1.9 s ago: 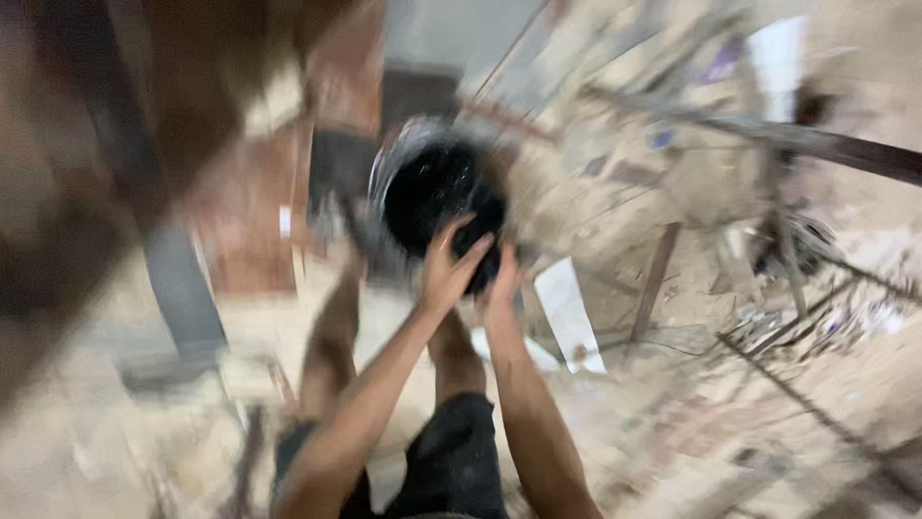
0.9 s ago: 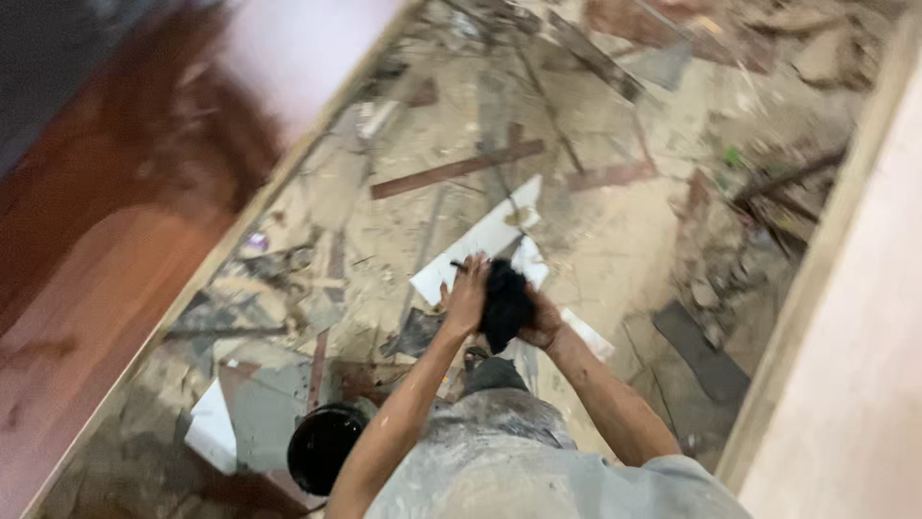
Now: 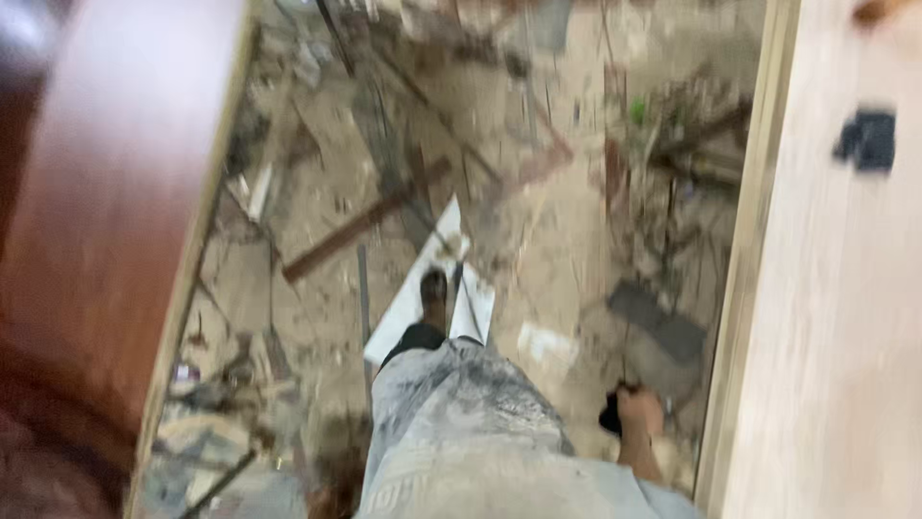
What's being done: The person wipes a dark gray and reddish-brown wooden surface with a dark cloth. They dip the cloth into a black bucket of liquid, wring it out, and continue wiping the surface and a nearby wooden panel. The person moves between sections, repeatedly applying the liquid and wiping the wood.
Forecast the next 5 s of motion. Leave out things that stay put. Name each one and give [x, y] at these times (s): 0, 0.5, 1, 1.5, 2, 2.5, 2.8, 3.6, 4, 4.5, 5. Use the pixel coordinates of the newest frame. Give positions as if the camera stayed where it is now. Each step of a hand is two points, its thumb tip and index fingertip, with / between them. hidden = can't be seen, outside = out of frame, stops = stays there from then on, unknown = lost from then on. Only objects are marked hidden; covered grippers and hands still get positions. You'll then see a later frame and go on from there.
black cloth: [612, 411] [602, 255] [634, 91] outside outside outside outside outside outside outside outside
left hand: [344, 449]/[330, 450] [386, 72]/[374, 67] [382, 97]/[374, 109] outside outside outside outside outside outside outside outside
right hand: [620, 379]/[633, 383] [613, 231]/[627, 249] [641, 62]/[655, 78] outside outside outside outside outside outside outside outside

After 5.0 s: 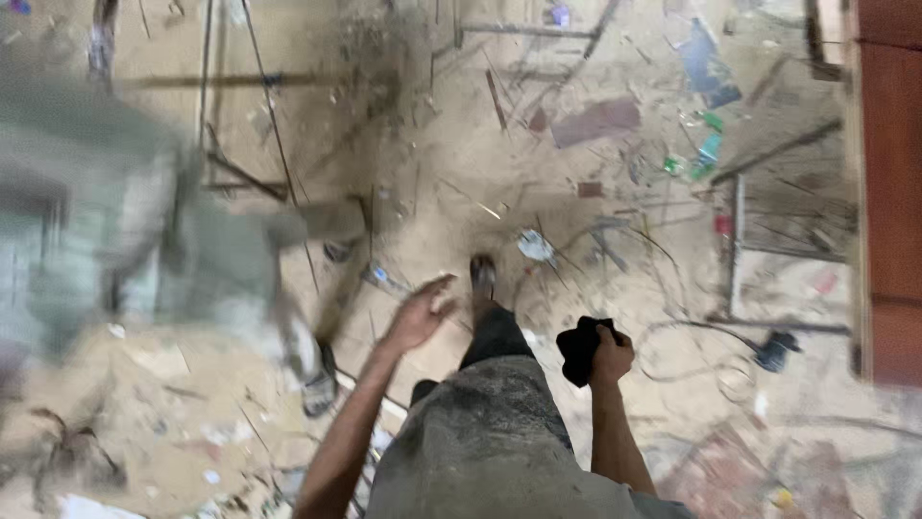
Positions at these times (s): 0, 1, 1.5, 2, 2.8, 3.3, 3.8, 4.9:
black cloth: [583, 349] outside outside outside outside outside outside outside
left hand: [459, 305]/[452, 276] [290, 83]/[293, 83] outside outside outside outside outside outside
right hand: [601, 320]/[612, 324] outside outside outside outside unknown

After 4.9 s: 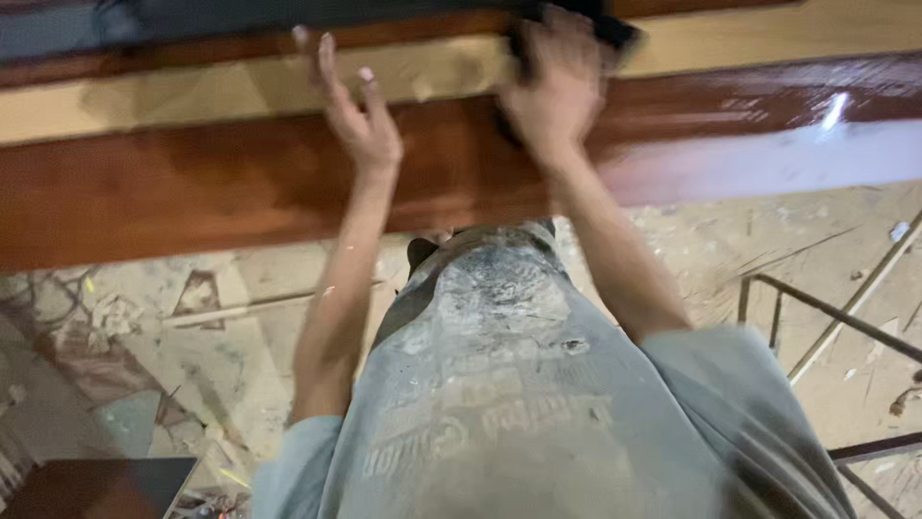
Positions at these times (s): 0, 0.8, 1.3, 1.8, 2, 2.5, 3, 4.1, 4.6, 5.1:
black cloth: [569, 32] outside outside outside outside [138, 36] outside [23, 184] [467, 133] outside
left hand: [366, 79]/[324, 40] outside [26, 217]/outside [35, 220]/outside outside outside outside unknown
right hand: [511, 71]/[531, 32] [526, 42]/[560, 3] outside outside [160, 26]/outside [111, 58]/[116, 10] outside [54, 251]/[46, 214] [401, 135]/[448, 124] outside

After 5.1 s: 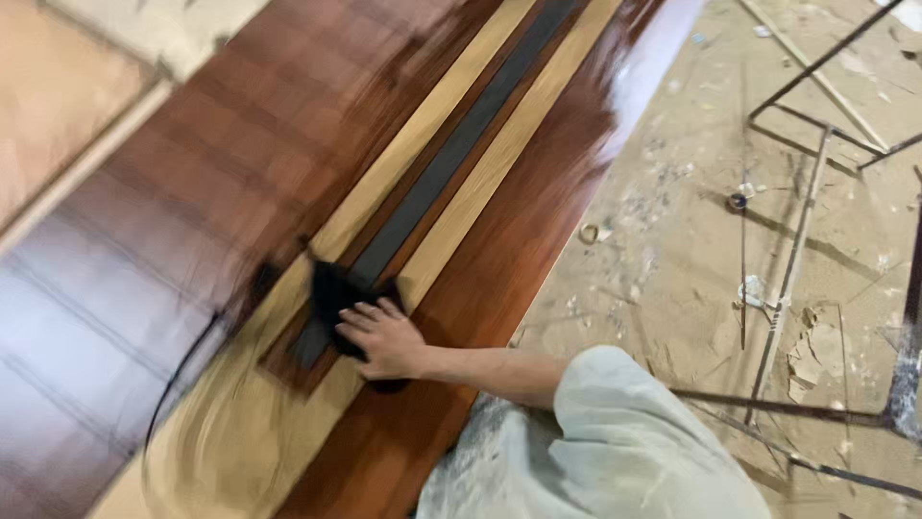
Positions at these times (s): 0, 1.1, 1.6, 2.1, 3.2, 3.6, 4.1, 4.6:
black cloth: [350, 306] [265, 286] [29, 477] outside outside [175, 472] [130, 395] outside
left hand: [198, 509]/[197, 518] outside unknown
right hand: [349, 362]/[340, 325] [245, 280]/[247, 269] [5, 488]/outside outside outside [176, 490]/[187, 441] [123, 413]/[132, 376] outside

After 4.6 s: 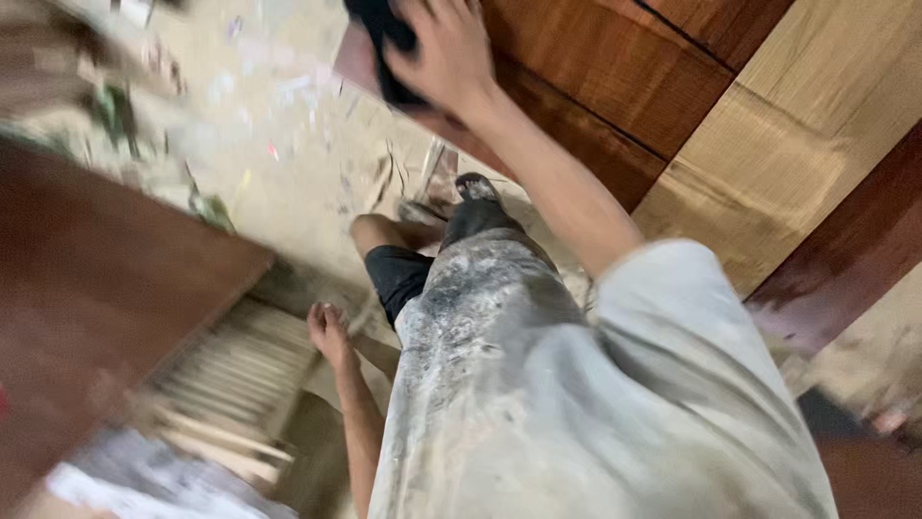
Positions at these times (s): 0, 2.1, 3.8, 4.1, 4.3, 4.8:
black cloth: [389, 40] outside hidden outside outside outside
left hand: [324, 305]/[317, 300] outside outside outside outside outside
right hand: [390, 44]/[399, 3] outside unknown

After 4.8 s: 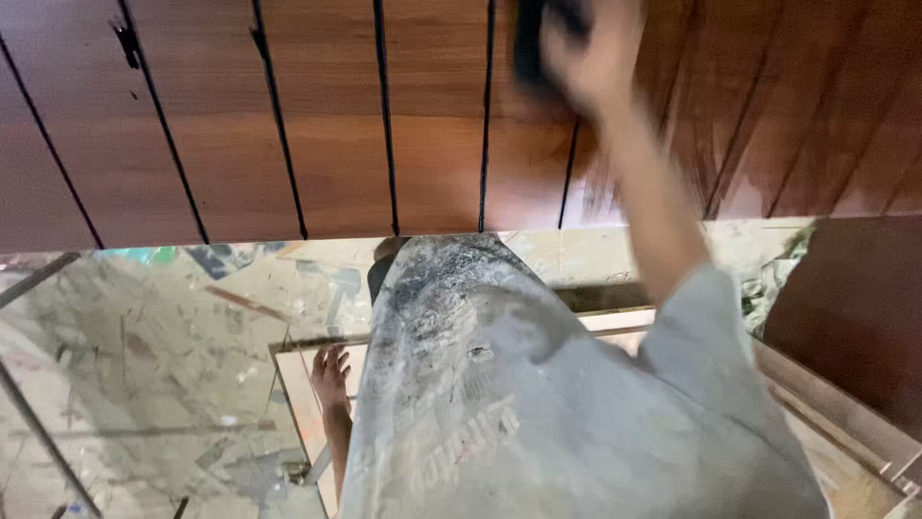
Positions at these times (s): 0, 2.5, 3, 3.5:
black cloth: [545, 43] [254, 178] hidden hidden
left hand: [331, 347]/[330, 342] [137, 328]/[145, 316] [77, 322]/[88, 313] [85, 327]/[97, 318]
right hand: [549, 46]/[568, 1] [280, 234]/[272, 211] unknown

